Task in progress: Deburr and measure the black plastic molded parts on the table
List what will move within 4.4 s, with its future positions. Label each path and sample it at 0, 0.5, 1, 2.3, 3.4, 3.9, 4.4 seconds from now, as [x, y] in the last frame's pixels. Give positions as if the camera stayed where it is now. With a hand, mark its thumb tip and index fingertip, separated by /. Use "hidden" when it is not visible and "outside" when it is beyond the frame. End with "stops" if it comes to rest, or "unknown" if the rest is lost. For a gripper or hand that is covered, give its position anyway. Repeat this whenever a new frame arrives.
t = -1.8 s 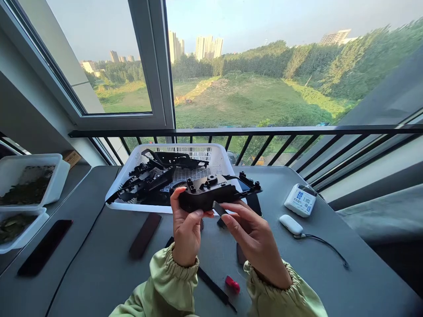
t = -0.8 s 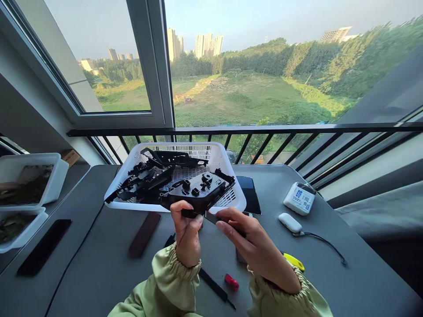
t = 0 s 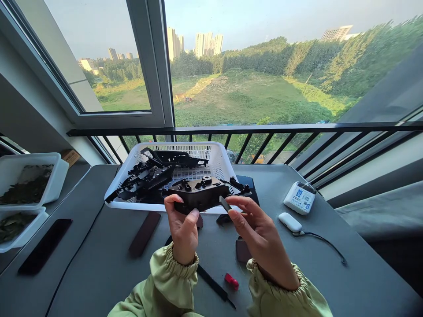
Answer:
black plastic molded part: [204, 194] [208, 193] [201, 191] [193, 195] [185, 196] [179, 202] [179, 200]
left hand: [195, 209]/[179, 201] [199, 203]/[180, 194] [198, 206]/[186, 205] [193, 204]/[177, 208] [204, 206]/[207, 199] [203, 212]/[203, 199] unknown
right hand: [229, 210]/[221, 203] [224, 214]/[215, 203] [226, 212]/[219, 207] [232, 206]/[225, 196] [224, 211]/[219, 201] [218, 215]/[216, 214] [218, 218]/[216, 220]

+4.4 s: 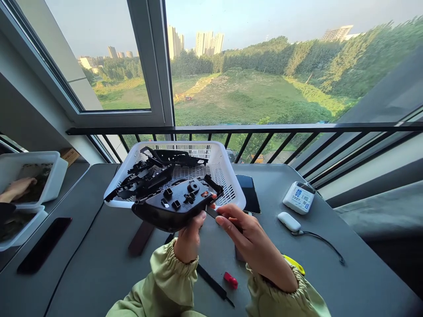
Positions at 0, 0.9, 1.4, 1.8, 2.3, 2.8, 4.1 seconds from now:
black plastic molded part: [179, 199] [179, 194] [177, 196] [176, 197] [178, 197] [174, 198] [167, 199]
right hand: [218, 217]/[215, 219] [222, 211]/[213, 200] [221, 210]/[218, 205] [218, 210]/[216, 206] [219, 210]/[217, 207] stops

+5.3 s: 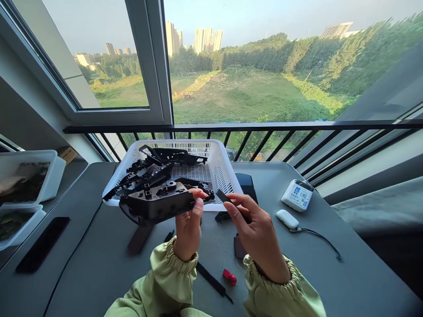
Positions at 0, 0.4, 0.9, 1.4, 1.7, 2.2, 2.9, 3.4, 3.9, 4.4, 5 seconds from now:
black plastic molded part: [167, 200] [171, 191] [181, 190] [192, 186] [192, 185] [189, 180] [187, 191] [169, 268] outside outside outside
flat file with yellow and black handle: [247, 218] [247, 223] [251, 222] [250, 229] [249, 229] [249, 226] [274, 253] outside hidden hidden outside
left hand: [198, 198]/[203, 196] [193, 195]/[195, 196] [194, 194]/[195, 192] [194, 194]/[194, 192] [193, 194]/[194, 191] [194, 195]/[193, 192] [192, 213]/[190, 206] [170, 316]/[172, 286] outside unknown
right hand: [225, 202]/[222, 198] [222, 209]/[218, 206] [227, 208]/[222, 202] [225, 216]/[219, 211] [225, 215]/[219, 210] [227, 210]/[221, 205] [242, 234]/[232, 222] outside/[240, 310] unknown

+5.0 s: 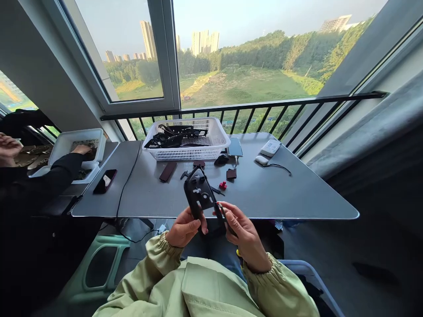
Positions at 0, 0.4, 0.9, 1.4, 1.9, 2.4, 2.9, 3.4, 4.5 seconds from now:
black plastic molded part: [200, 196] [196, 211] [196, 211] [199, 215] [193, 210] [188, 206] [190, 208] [208, 211] [204, 214]
flat file with yellow and black handle: [229, 226] [217, 236] [225, 242] [222, 221] [220, 220] [216, 209] [208, 208] [230, 212] [229, 217]
left hand: [200, 222]/[203, 211] [188, 196]/[184, 187] [188, 191]/[190, 190] [193, 195]/[193, 192] unknown
right hand: [226, 211]/[217, 203] [210, 222]/[205, 217] [224, 230]/[217, 230] [215, 215]/[210, 213] [210, 213]/[207, 211] [208, 203]/[205, 202] [200, 201]/[199, 205] [221, 205]/[217, 206] [221, 209]/[217, 206]

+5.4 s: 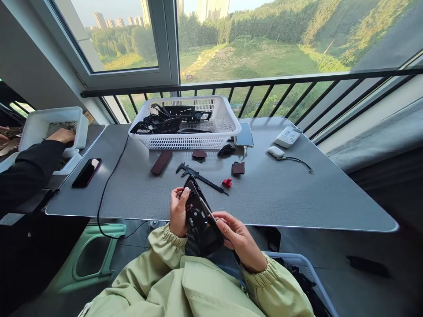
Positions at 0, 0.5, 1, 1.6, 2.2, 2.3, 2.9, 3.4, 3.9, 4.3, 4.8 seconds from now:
black plastic molded part: [201, 217] [206, 208] [207, 213] [204, 217] [187, 200] [186, 200] [191, 198] [187, 189] [195, 173] [196, 178] [198, 181]
flat file with yellow and black handle: [222, 228] [228, 234] [230, 240] [225, 232] [242, 183] [238, 181] [223, 174] [232, 171] stops
square folded maroon sandpaper: [238, 168] [238, 168] [238, 168] [238, 168] [238, 168] [238, 168] [238, 168] [237, 165] [222, 155] [214, 161] [210, 161]
left hand: [189, 188]/[183, 190] [197, 195]/[192, 185] [200, 202]/[193, 185] [195, 193]/[184, 194] [174, 185]/[169, 187] [174, 185]/[170, 187] [180, 181]/[175, 183] [176, 168]/[170, 170] [191, 154]/[187, 155] [194, 159]/[193, 156] [197, 162]/[196, 163]
right hand: [215, 219]/[207, 217] [223, 216]/[216, 215] [224, 219]/[217, 216] [219, 221]/[213, 217] [238, 183]/[235, 176] [235, 181]/[231, 175] [217, 174]/[218, 170] [233, 162]/[238, 156] [224, 155]/[224, 153] [219, 152]/[218, 157] [209, 159]/[208, 164]

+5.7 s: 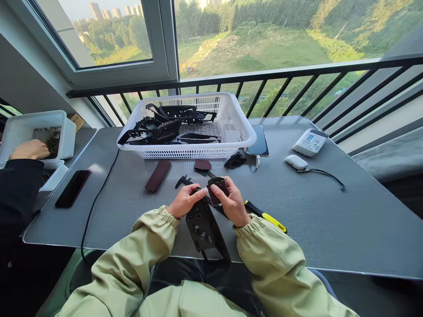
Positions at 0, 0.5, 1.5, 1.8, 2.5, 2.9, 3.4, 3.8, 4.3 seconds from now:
black plastic molded part: [206, 226] [209, 226] [216, 233] [216, 233] [211, 233] [210, 230] [209, 235] [209, 236] [196, 240]
left hand: [207, 189]/[200, 199] [205, 183]/[204, 191] [211, 189]/[206, 193] [211, 190]/[205, 193] [211, 189]/[204, 192] [210, 188]/[206, 192] [208, 198]/[206, 198] [211, 192]/[212, 199] [216, 204]/[219, 210]
right hand: [209, 186]/[213, 187] [209, 189]/[214, 188] [212, 184]/[219, 182] [212, 185]/[218, 183] [212, 185]/[220, 183] [216, 181]/[225, 180] [217, 180]/[226, 180] [216, 180]/[224, 180] [215, 182]/[220, 183]

